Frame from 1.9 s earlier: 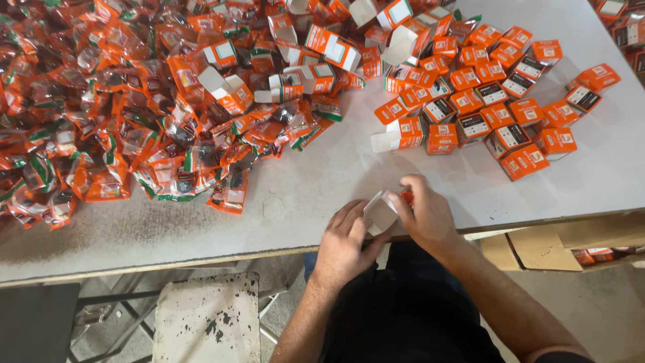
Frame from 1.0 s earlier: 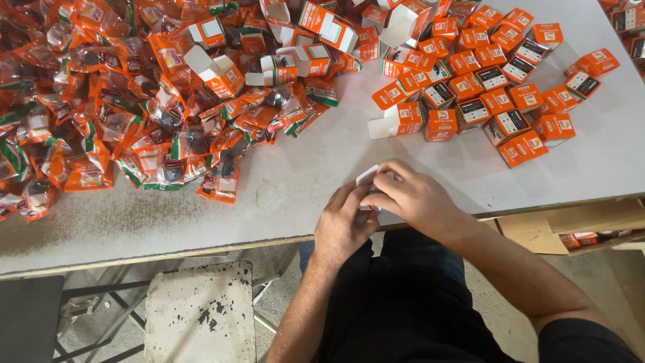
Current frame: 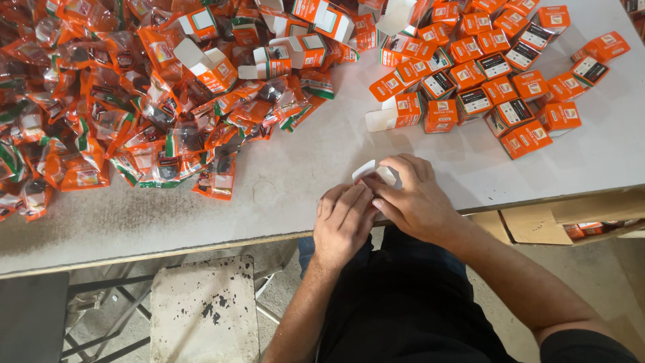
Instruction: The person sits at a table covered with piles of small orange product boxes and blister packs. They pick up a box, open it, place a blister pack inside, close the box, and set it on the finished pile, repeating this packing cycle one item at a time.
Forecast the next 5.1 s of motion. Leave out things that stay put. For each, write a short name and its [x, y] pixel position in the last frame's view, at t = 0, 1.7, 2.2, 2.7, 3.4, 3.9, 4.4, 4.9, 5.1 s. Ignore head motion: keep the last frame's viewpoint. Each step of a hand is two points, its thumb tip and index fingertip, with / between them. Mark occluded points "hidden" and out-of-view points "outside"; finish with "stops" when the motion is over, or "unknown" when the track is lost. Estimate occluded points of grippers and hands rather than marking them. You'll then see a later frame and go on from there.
small orange product box: [373, 182] [370, 189] [373, 189] [375, 189] [420, 146] [433, 135] stops
small orange product box: [214, 71] [214, 71] [214, 71] [214, 71] [209, 70] [238, 160] [325, 189] [348, 196] [366, 197]
orange and green blister pack: [287, 97] [287, 97] [287, 97] [287, 97] [287, 97] [277, 89] [370, 190] [382, 189] [387, 188]
left hand: [371, 209]/[366, 189] outside unknown
right hand: [376, 206]/[369, 181] [373, 201]/[368, 189] [376, 198]/[371, 185] [379, 204]/[366, 186] [417, 163]/[408, 136] [260, 87]/[269, 82] [363, 197]/[364, 173] [383, 201]/[377, 191] [375, 188]/[383, 172]

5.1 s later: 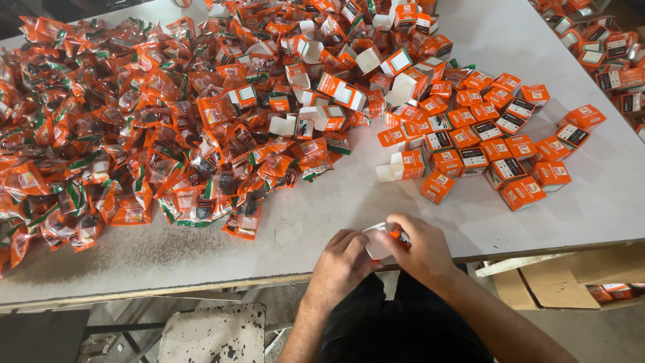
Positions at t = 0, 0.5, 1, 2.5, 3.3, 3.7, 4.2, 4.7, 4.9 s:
small orange product box: [378, 243] [375, 246] [371, 229] [381, 229] [379, 239] [380, 239] [447, 184] stops
orange and green blister pack: [397, 235] [400, 232] [385, 221] [384, 231] hidden hidden hidden hidden hidden
orange and green blister pack: [270, 150] [270, 150] [270, 150] [270, 150] [270, 150] [270, 150] [247, 140] [395, 235] [386, 236]
left hand: [374, 268]/[366, 243] [380, 260]/[366, 244] [375, 253]/[365, 215] [379, 252]/[377, 232] [381, 254]/[361, 242] [378, 261]/[376, 250] [261, 145]/[259, 146] [312, 150]/[314, 142] [290, 132]/[291, 124]
right hand: [386, 235]/[393, 220] [387, 230]/[396, 218] [379, 251]/[370, 224] [393, 244]/[394, 216] [385, 250]/[380, 233] [385, 262]/[380, 241] [391, 223]/[387, 204] [396, 220]/[389, 204] [374, 250]/[377, 220]

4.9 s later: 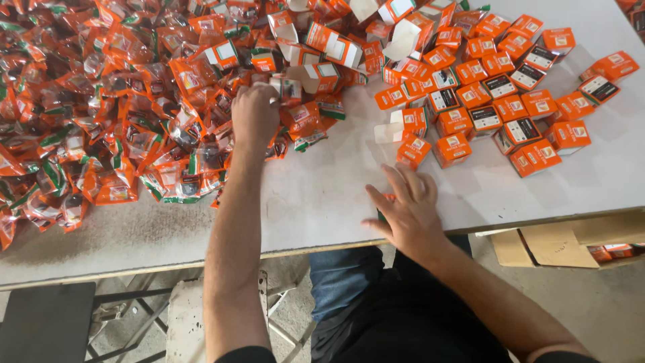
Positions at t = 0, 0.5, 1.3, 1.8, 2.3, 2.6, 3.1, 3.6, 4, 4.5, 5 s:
small orange product box: [283, 91] [362, 203] [375, 201] [374, 207] [373, 201] [375, 200] [374, 199] [369, 199] [377, 209] stops
orange and green blister pack: [385, 210] [407, 233] [405, 211] [379, 202] [377, 205] [376, 204] [377, 201] hidden hidden hidden hidden
left hand: [277, 95]/[278, 86] [345, 231]/[355, 219] [374, 224]/[364, 197] [375, 227]/[368, 197] [379, 226]/[371, 200] [379, 223]/[364, 203] [375, 225]/[374, 207] [375, 223]/[370, 209] [378, 225]/[370, 215] [375, 225]/[357, 204] [373, 230]/[374, 219]
right hand: [372, 222]/[375, 191] [399, 208]/[391, 192] [406, 215]/[406, 188] [359, 208]/[381, 182] [377, 205]/[371, 195] [379, 221]/[378, 202] [384, 218]/[386, 187] [382, 218]/[370, 200] [386, 216]/[379, 198] [381, 218]/[376, 203] [384, 232]/[377, 213]

